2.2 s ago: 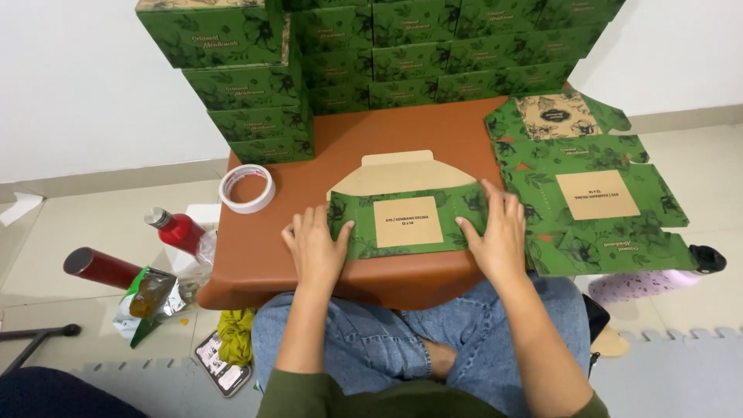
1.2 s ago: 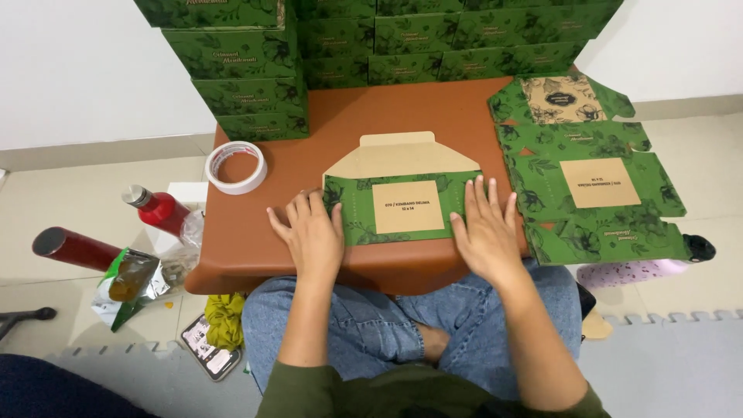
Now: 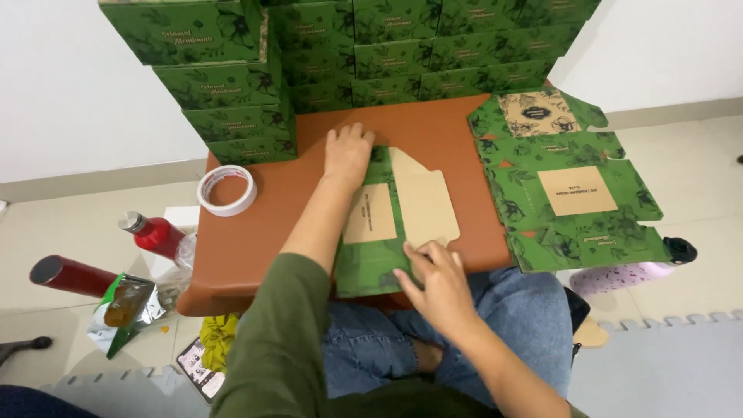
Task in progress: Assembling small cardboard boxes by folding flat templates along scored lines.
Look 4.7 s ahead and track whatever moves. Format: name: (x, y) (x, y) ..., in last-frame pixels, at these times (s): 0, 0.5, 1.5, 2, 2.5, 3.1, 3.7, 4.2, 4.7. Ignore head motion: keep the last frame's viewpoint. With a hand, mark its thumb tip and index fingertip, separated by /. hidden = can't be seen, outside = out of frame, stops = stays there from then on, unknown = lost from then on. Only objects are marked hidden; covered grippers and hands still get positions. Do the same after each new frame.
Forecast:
green and brown cardboard box template: (389, 216) (384, 219) (381, 219) (383, 217) (399, 219) (360, 232) (365, 232) (391, 223) (384, 224)
left hand: (364, 143)/(368, 141) (384, 234)/(381, 202) (411, 261)/(380, 206) (406, 238)/(385, 192) (336, 212)/(342, 181) (333, 252)/(322, 225) (363, 243)/(364, 201) (382, 173)/(362, 166) (380, 197)/(377, 199)
right hand: (397, 275)/(404, 249) (404, 272)/(436, 227) (412, 278)/(424, 246) (418, 228)/(430, 194) (475, 237)/(469, 221) (368, 238)/(368, 204) (381, 298)/(401, 203) (459, 228)/(459, 206) (447, 236)/(455, 219)

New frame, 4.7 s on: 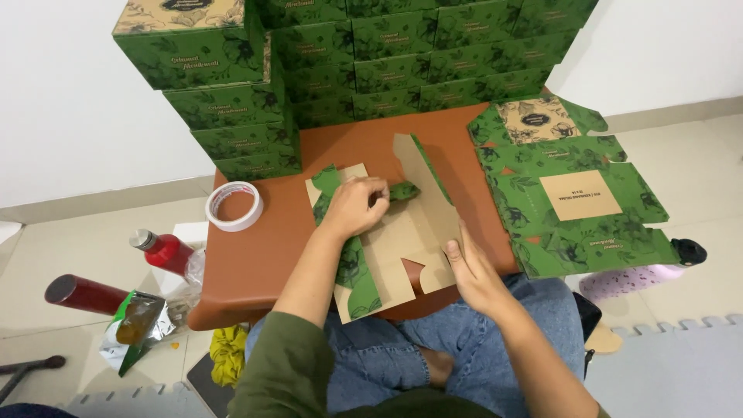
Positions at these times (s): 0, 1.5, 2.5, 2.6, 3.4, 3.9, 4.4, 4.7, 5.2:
green and brown cardboard box template: (389, 230) (371, 221) (372, 224) (371, 224) (385, 220) (385, 192) (371, 189) (394, 180) (390, 183)
left hand: (385, 203)/(382, 205) (369, 187)/(376, 169) (370, 189)/(377, 170) (371, 190)/(376, 170) (346, 168)/(344, 151) (331, 238)/(316, 218) (332, 247)/(324, 246) (326, 256)/(329, 252) (337, 299)/(349, 258)
right hand: (452, 240)/(460, 223) (380, 238)/(392, 203) (383, 258)/(391, 223) (389, 266)/(394, 232) (404, 260)/(411, 231) (433, 136)/(436, 135) (451, 227)/(436, 210) (471, 247)/(450, 237) (462, 269)/(452, 251)

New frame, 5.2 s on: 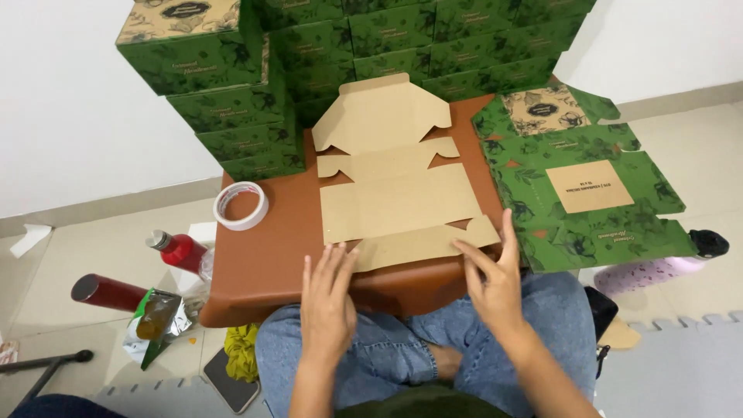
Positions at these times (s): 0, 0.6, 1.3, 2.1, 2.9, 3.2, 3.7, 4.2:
green and brown cardboard box template: (392, 175) (389, 176) (384, 174) (378, 174) (381, 175) (378, 175) stops
left hand: (342, 291)/(353, 251) (405, 273)/(404, 243) (401, 251)/(397, 244) (401, 248)/(403, 220) (402, 250)/(403, 224) stops
right hand: (468, 260)/(457, 242) (446, 266)/(429, 245) (434, 251)/(416, 233) (431, 227)/(422, 200) (419, 199)/(411, 173) (419, 196)/(408, 174) (397, 173)/(406, 161) (409, 226)/(408, 205)

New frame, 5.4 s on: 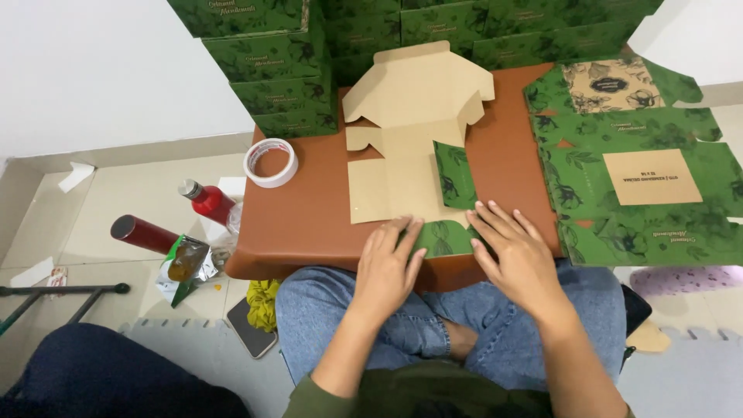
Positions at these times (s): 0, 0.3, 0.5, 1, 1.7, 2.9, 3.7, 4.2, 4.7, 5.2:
green and brown cardboard box template: (413, 153) (427, 160) (426, 159) (435, 154) (438, 154) (440, 156) (443, 158) (454, 159) (453, 158) (446, 160)
left hand: (425, 252)/(421, 221) (424, 257)/(399, 232) (419, 252)/(381, 222) (421, 244)/(419, 209) (422, 213)/(417, 181) (410, 137)/(393, 124) (417, 122)/(411, 98) (416, 111)/(410, 89) stops
right hand: (474, 243)/(467, 216) (484, 253)/(479, 214) (483, 251)/(474, 220) (465, 232)/(465, 201) (433, 233)/(436, 196) (433, 235)/(435, 198) (433, 237)/(435, 202) (503, 129)/(512, 131) (461, 129)/(489, 98) (431, 115)/(448, 96)

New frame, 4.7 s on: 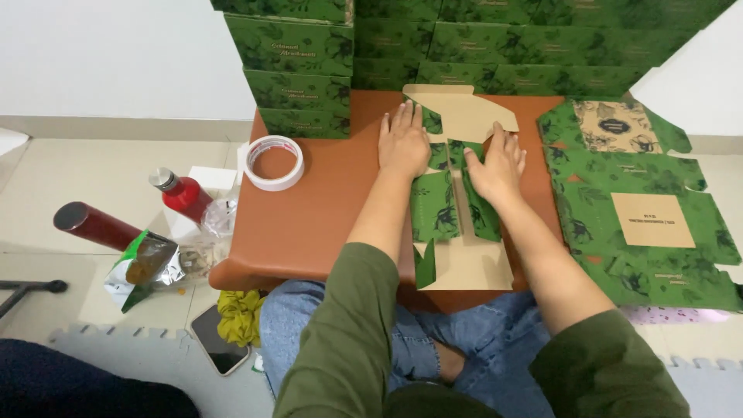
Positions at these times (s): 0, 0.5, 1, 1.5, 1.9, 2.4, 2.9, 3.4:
green and brown cardboard box template: (455, 180) (447, 181) (453, 175) (452, 182) (463, 194) (458, 225) (445, 238) (455, 244)
left hand: (423, 132)/(417, 108) (420, 132)/(416, 109) (422, 129)/(429, 110) (423, 137)/(418, 116) (421, 157)/(413, 143) (407, 210)/(397, 209) (398, 260)/(389, 262) (510, 351)/(505, 292)
right hand: (468, 152)/(497, 124) (439, 135)/(454, 117) (465, 90)/(465, 104) (507, 317)/(507, 283) (425, 307)/(442, 282) (572, 300)/(580, 269) (550, 332)/(553, 309) (564, 302)/(552, 302)

